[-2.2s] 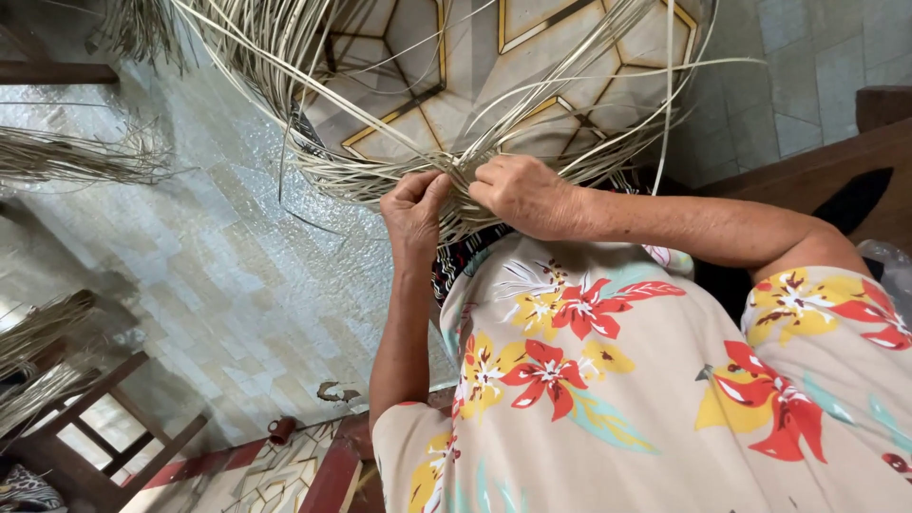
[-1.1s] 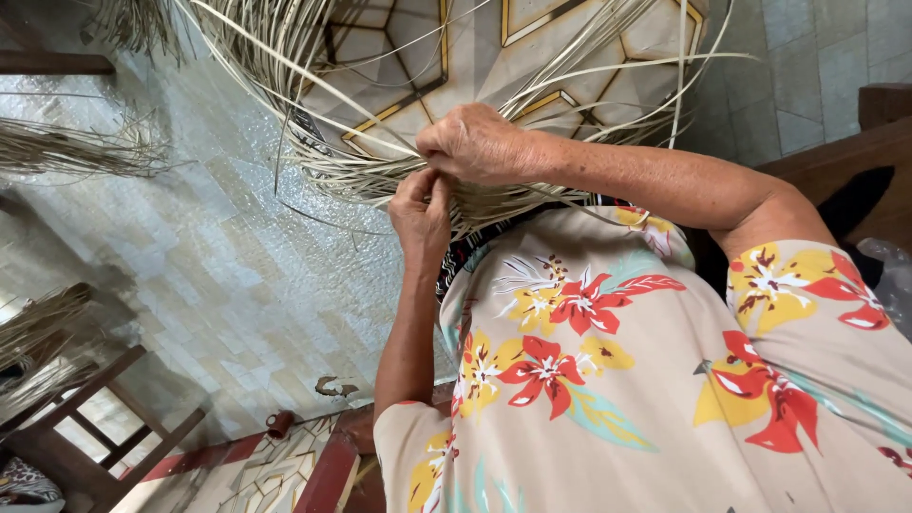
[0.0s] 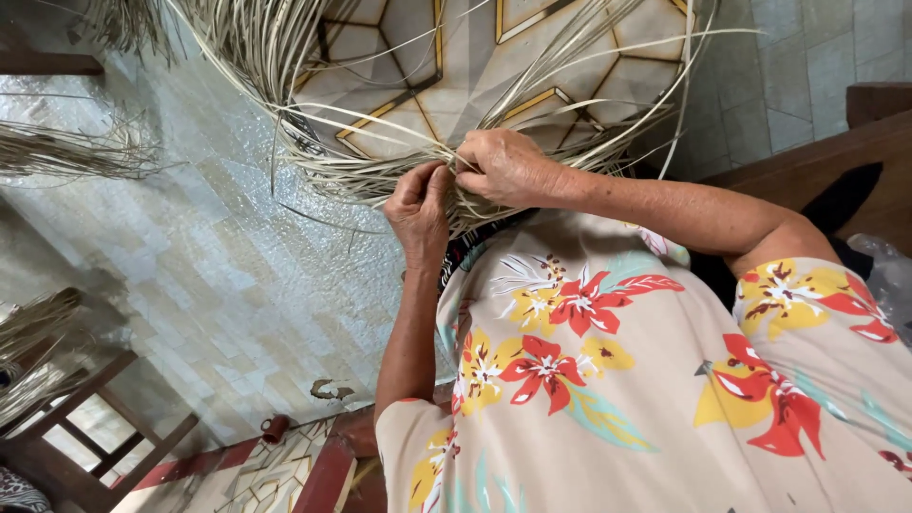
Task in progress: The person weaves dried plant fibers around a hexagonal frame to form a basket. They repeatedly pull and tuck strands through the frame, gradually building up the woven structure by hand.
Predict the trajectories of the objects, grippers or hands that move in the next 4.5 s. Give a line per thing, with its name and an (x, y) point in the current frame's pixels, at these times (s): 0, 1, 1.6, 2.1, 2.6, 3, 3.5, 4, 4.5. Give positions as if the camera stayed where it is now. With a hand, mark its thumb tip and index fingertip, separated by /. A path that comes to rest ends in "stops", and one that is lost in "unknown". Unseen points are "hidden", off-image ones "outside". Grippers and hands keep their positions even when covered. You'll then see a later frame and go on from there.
woven dried-fiber piece with long loose strands: (463, 178) (468, 175) (472, 175) (466, 175) (464, 174) (475, 172) (474, 177) (461, 166) (456, 135)
left hand: (440, 165)/(440, 160) (443, 168)/(443, 171) (442, 170)/(438, 182) (433, 156)/(433, 182) (435, 157)/(439, 172) (446, 159)/(444, 174) (335, 145)/(334, 143) (411, 182)/(425, 179) (494, 235)/(494, 215)
right hand: (458, 179)/(468, 177) (452, 150)/(433, 157) (441, 149)/(413, 160) (446, 131)/(469, 146) (475, 180)/(473, 169) (549, 52)/(602, 33) (487, 213)/(506, 213) (479, 197)/(496, 197) (472, 156)/(493, 153)

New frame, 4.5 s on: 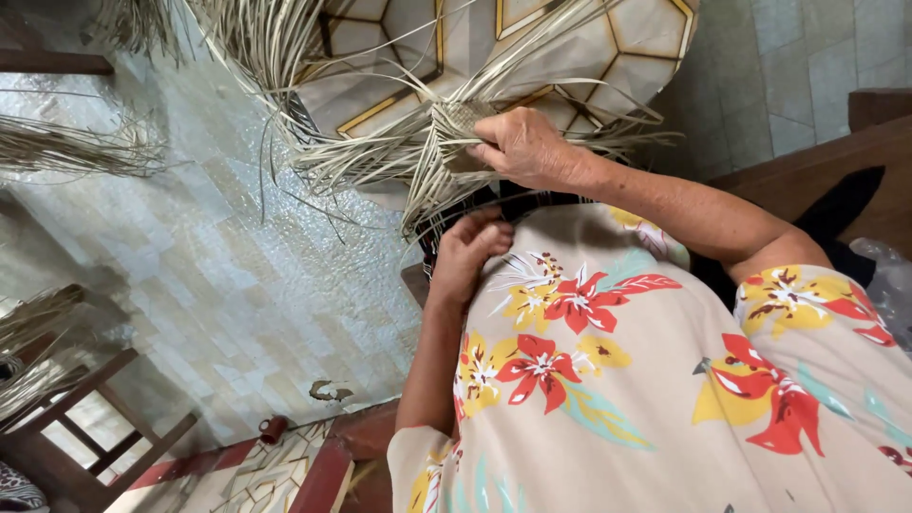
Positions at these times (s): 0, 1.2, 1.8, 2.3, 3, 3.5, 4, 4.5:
woven dried-fiber piece with long loose strands: (459, 131) (469, 165) (503, 152) (478, 123) (473, 134) (481, 124) (475, 125) (491, 118)
left hand: (495, 230)/(496, 211) (464, 232)/(491, 204) (307, 18)/outside (437, 147)/(431, 138) (440, 143)/(429, 139) (448, 137)/(449, 147) (441, 128)/(451, 139) (449, 121)/(452, 135)
right hand: (474, 152)/(494, 149) (545, 190)/(529, 149) (524, 220)/(539, 205) (513, 196)/(536, 189) (493, 214)/(500, 206) (497, 149)/(518, 105) (449, 142)/(449, 131) (702, 31)/(747, 20)

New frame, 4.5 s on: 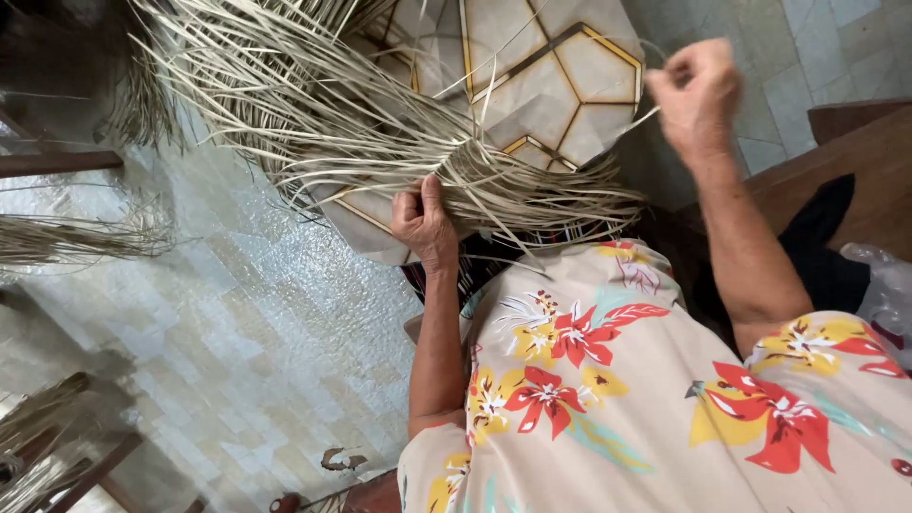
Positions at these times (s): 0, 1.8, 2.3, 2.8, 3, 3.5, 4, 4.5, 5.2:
woven dried-fiber piece with long loose strands: (467, 171) (446, 175) stops
single dried fiber strand: hidden hidden hidden hidden hidden hidden (375, 190) (421, 150) (619, 121)
right hand: (650, 77)/(687, 65) (617, 494)/(630, 464) (514, 145)/(536, 161) outside/(404, 10) (435, 1)/(412, 12) (408, 11)/(431, 35) (390, 251)/(410, 246) (572, 166)/(571, 161) (651, 141)/(651, 133)

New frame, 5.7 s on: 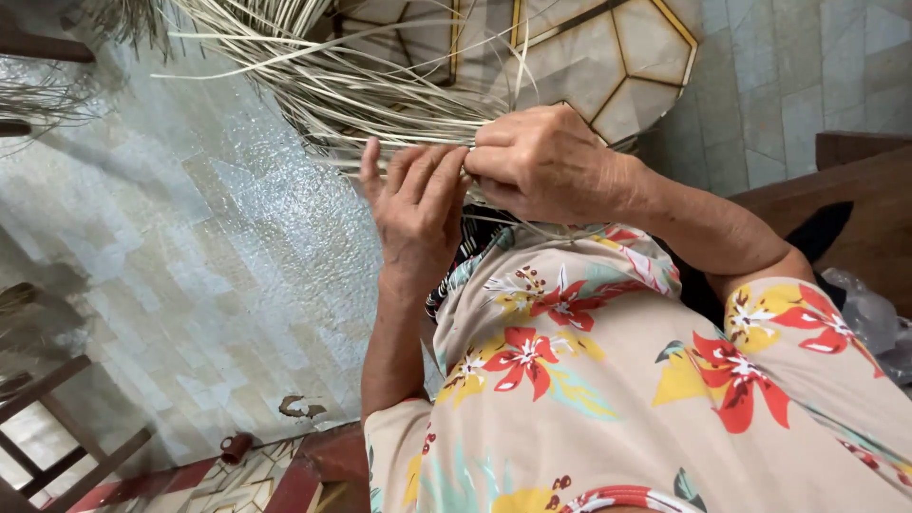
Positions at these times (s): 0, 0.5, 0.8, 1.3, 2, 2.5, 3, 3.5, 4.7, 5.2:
woven dried-fiber piece with long loose strands: (477, 131) (477, 131) (485, 146) (489, 145) (487, 136) (481, 141) (479, 139) (479, 148) stops
single dried fiber strand: (466, 168) (464, 164) (467, 121) (486, 101) (492, 104) (480, 109) (482, 103) hidden hidden hidden
left hand: (464, 170)/(459, 148) (445, 204)/(448, 208) (458, 187)/(456, 180) (457, 178)/(461, 179) (457, 172)/(458, 168) (452, 172)/(453, 175) (449, 171)/(451, 179) (453, 170)/(456, 180) (457, 160)/(459, 162) (456, 157)/(459, 159)
right hand: (479, 165)/(491, 173) (545, 30)/(539, 24) (491, 178)/(497, 166) (456, 174)/(461, 176) (470, 192)/(469, 187) (478, 182)/(486, 176) (477, 177)/(480, 175) (450, 169)/(438, 188) (460, 188)/(464, 177) (474, 160)/(492, 157)

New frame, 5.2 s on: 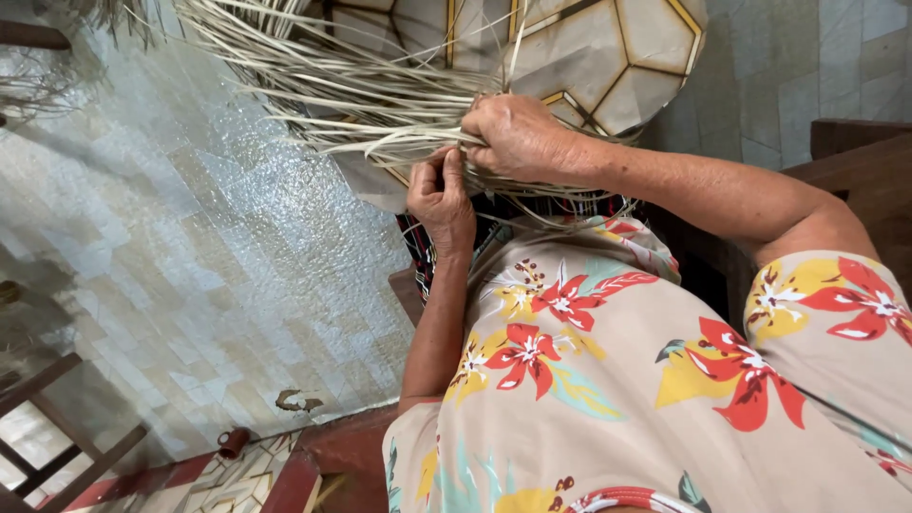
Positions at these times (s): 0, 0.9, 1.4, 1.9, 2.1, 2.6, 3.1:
left hand: (450, 153)/(454, 155) (448, 143)/(449, 175) (461, 147)/(456, 150) (432, 133)/(432, 139) (313, 126)/(317, 137) (448, 158)/(446, 161) (417, 170)/(442, 181)
right hand: (469, 156)/(487, 153) (467, 142)/(490, 151) (694, 38)/(691, 3) (515, 166)/(502, 156) (519, 162)/(504, 155) (515, 156)/(505, 157) unknown

